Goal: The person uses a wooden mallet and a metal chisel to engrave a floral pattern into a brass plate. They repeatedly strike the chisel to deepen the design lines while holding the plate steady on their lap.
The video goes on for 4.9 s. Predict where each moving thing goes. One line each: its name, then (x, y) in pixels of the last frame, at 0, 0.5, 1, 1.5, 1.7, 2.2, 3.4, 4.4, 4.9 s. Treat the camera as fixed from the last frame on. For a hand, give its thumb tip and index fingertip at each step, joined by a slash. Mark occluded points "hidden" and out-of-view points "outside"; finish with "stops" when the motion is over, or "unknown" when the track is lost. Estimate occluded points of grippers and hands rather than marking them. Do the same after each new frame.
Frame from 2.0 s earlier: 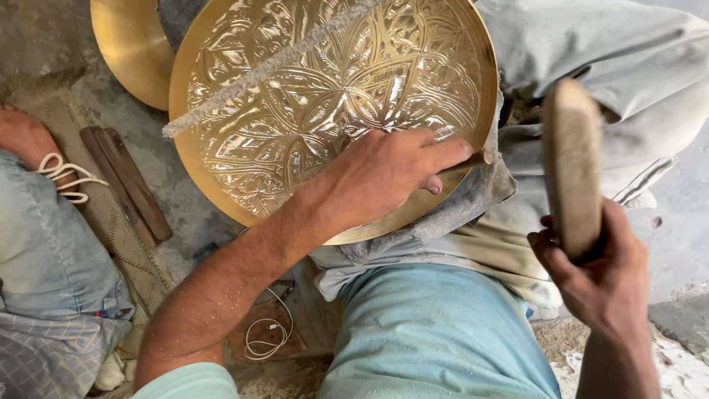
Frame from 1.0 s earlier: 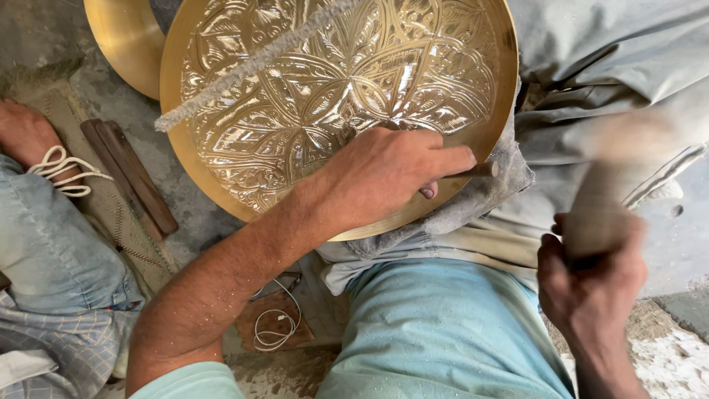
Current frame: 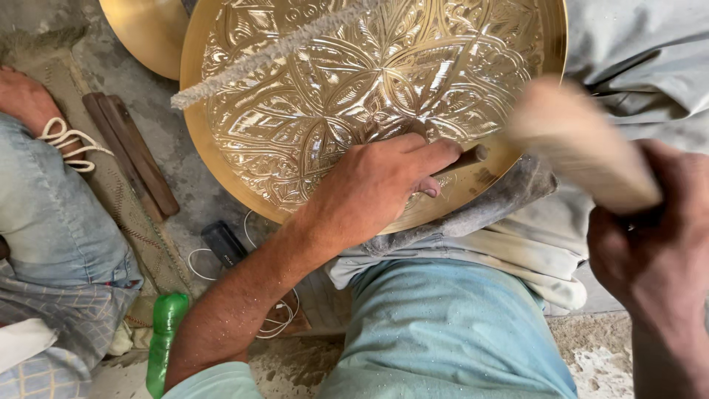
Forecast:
wooden mallet: (593, 155) (636, 151) (616, 112) (534, 164) (521, 167) (657, 150) (583, 112) (417, 153) (427, 128)
metal chisel: (460, 160) (444, 156) (422, 152) (412, 166) (414, 163) (395, 144) (449, 148) hidden hidden
left hand: (431, 176)/(459, 151) (412, 180)/(440, 154) (419, 186)/(420, 149) (421, 190)/(414, 151) (423, 192)/(417, 148) (424, 173)/(411, 131) (443, 160)/(449, 133) (399, 180)/(384, 179) (412, 175)/(394, 174)
right hand: (589, 198)/(625, 148) (610, 187)/(623, 142) (621, 185)/(612, 130) (607, 204)/(590, 148) (610, 195)/(598, 131) (631, 213)/(679, 159) (665, 131)/(647, 83) (558, 140)/(489, 78) (570, 106)/(515, 42)

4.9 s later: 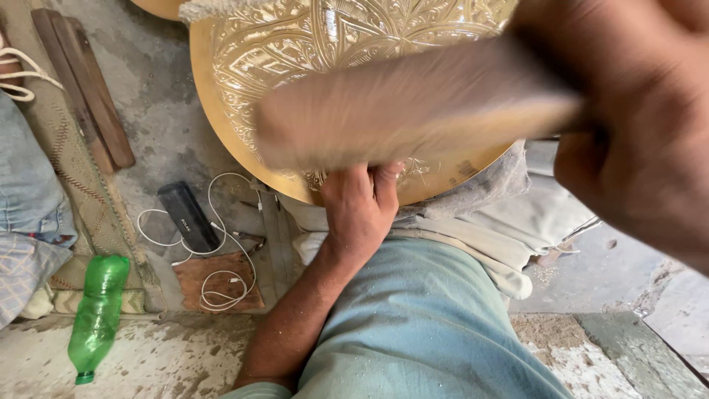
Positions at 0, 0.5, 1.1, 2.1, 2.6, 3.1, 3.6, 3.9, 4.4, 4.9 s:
wooden mallet: (438, 102) (578, 143) (622, 168) (604, 173) (559, 181) (611, 97) (458, 129) (442, 121) (532, 116) (539, 196)
metal chisel: hidden (455, 144) (480, 148) (456, 143) (468, 166) (425, 139) (358, 171) (357, 175) (406, 141) (466, 173)
left hand: (403, 155)/(385, 153) (438, 151)/(459, 131) (451, 155)/(491, 127) (442, 164)/(467, 126) (435, 157)/(470, 149) (418, 155)/(428, 130) (376, 162)/(361, 153) (381, 161)/(366, 156) (414, 150)/(412, 129) (432, 170)/(468, 164)
right hand: (569, 101)/(540, 27) (626, 168)/(653, 119) (605, 212)/(640, 190) (603, 219)/(630, 186) (558, 208)/(608, 166) (596, 157)/(579, 106) (552, 154)/(501, 67) (589, 141)/(529, 46) (615, 152)/(602, 73) (565, 219)/(590, 191)

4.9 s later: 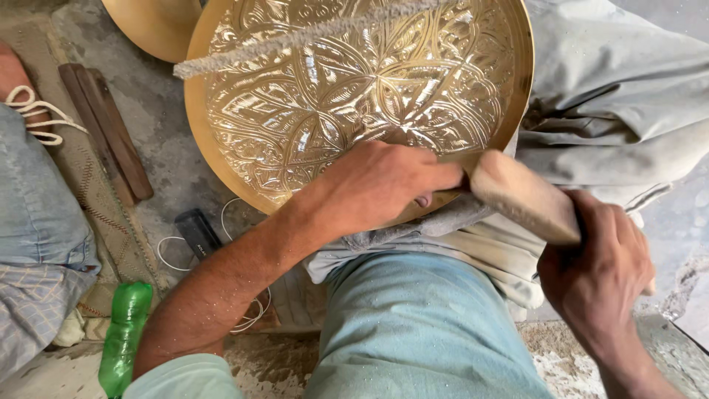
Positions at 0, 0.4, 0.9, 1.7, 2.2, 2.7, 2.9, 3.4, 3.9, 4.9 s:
wooden mallet: (534, 203) (561, 197) (624, 193) (572, 127) (506, 105) (338, 154) (303, 193) (347, 109) (384, 96) (562, 101)
metal chisel: (456, 186) (456, 163) (459, 172) (362, 157) (390, 151) (361, 170) (350, 177) (325, 193) (349, 167) outside
left hand: (424, 185)/(458, 178) (435, 170)/(469, 152) (432, 171)/(455, 164) (380, 174)/(362, 139) (389, 173)/(382, 142) (358, 188)/(347, 192) (360, 197)/(352, 203) (349, 183)/(334, 189) (372, 172)/(350, 169) outside/(252, 0)
right hand: (562, 225)/(583, 195) (550, 229)/(581, 200) (549, 226)/(589, 188) (597, 172)/(611, 121) (574, 121)/(543, 58) (431, 121)/(357, 73) (371, 154)/(309, 104) (425, 80)/(340, 33) (492, 74)/(406, 24) (504, 173)/(539, 124)

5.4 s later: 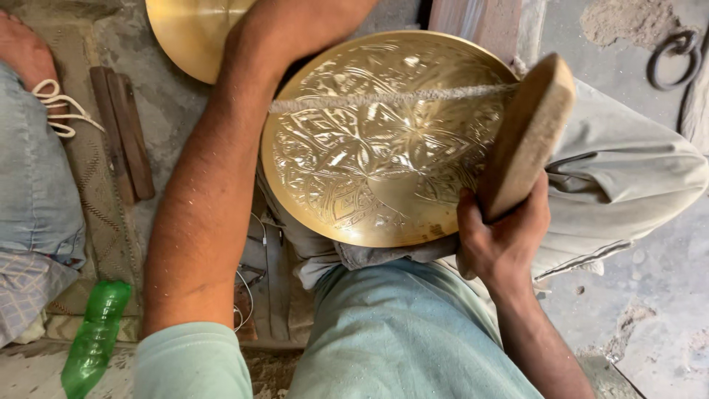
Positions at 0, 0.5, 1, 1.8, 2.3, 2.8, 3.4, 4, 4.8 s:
wooden mallet: (521, 155) (577, 187) (574, 198) (556, 199) (493, 174) (473, 158) (400, 171) (418, 175) (518, 209)
metal chisel: (354, 123) (383, 164) (404, 193) (409, 193) (376, 188) (382, 185) (342, 207) (361, 204) (360, 186)
right hand: (470, 192)/(507, 164) (513, 226)/(555, 194) (520, 246)/(558, 218) (525, 238)/(543, 202) (550, 205)/(544, 162) (524, 185)/(510, 148) (466, 162)/(437, 126) (494, 174)/(456, 132) (545, 243)/(550, 207)

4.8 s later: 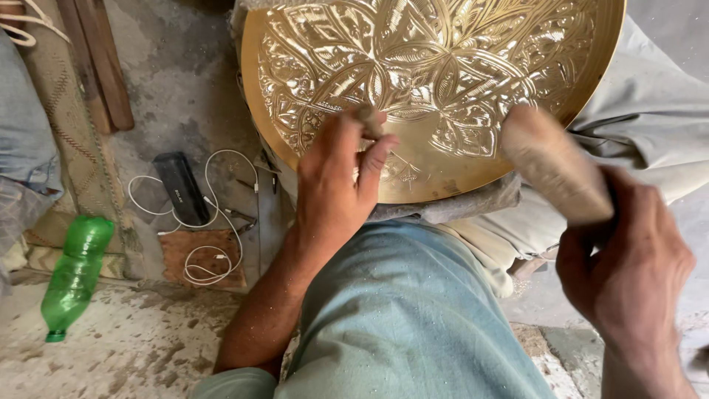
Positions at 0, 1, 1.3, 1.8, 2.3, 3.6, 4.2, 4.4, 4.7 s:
wooden mallet: (563, 172) (590, 101) (561, 160) (530, 139) (543, 115) (468, 103) (385, 117) (415, 74) (367, 138)
metal chisel: (371, 125) (426, 132) (468, 142) (434, 137) (408, 128) (365, 140) (331, 168) (324, 169) (335, 195)
left hand: (397, 140)/(388, 128) (427, 145)/(428, 123) (437, 141)/(468, 128) (426, 140)/(442, 125) (423, 149)/(414, 119) (380, 151)/(366, 115) (354, 163)/(334, 166) (353, 163)/(332, 170) (359, 168)/(336, 174)
right hand: (588, 216)/(607, 172) (632, 146)/(609, 80) (622, 190)/(619, 136) (605, 162)/(614, 113) (619, 159)/(600, 97) (554, 107)/(520, 63) (450, 109)/(427, 45) (487, 90)/(454, 37) (437, 105)/(386, 53)

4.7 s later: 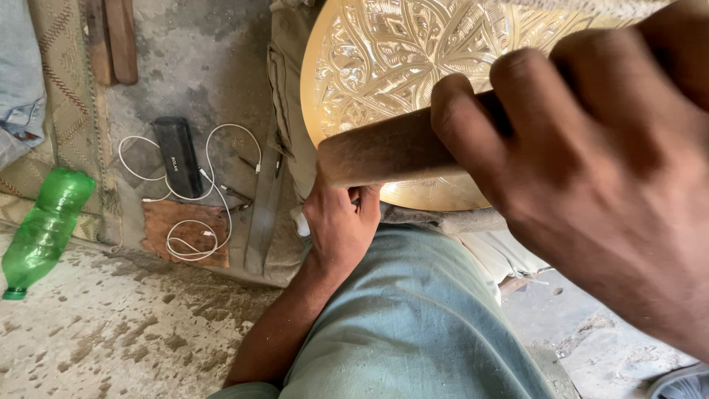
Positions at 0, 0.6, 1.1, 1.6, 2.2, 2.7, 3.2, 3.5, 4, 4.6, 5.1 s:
wooden mallet: (427, 144) (575, 136) (537, 181) (604, 146) (452, 129) (443, 88) (493, 88) outside (667, 241) (649, 243) (650, 238)
metal chisel: (354, 192) (442, 147) (445, 162) (436, 143) (365, 157) (350, 154) (394, 131) (225, 158) (274, 162) (266, 166) (255, 171)
left hand: (383, 168)/(358, 170) (424, 162)/(440, 143) (425, 161)/(447, 148) (415, 163)/(430, 135) (389, 159)/(369, 139) (382, 162)/(354, 167) (405, 158)/(389, 135) (264, 154)/(244, 145) (283, 153)/(272, 146) (279, 140)/(283, 126) (277, 180)/(246, 153)
right hand: (505, 124)/(472, 64) (646, 193)/(646, 129) (605, 225)/(618, 169) (613, 212)/(629, 157) (552, 143)/(532, 93) (570, 120)/(526, 55) (573, 134)/(554, 84) (642, 210)/(668, 184) (624, 219)/(645, 217) (611, 229)/(634, 226) (612, 227)/(637, 224)

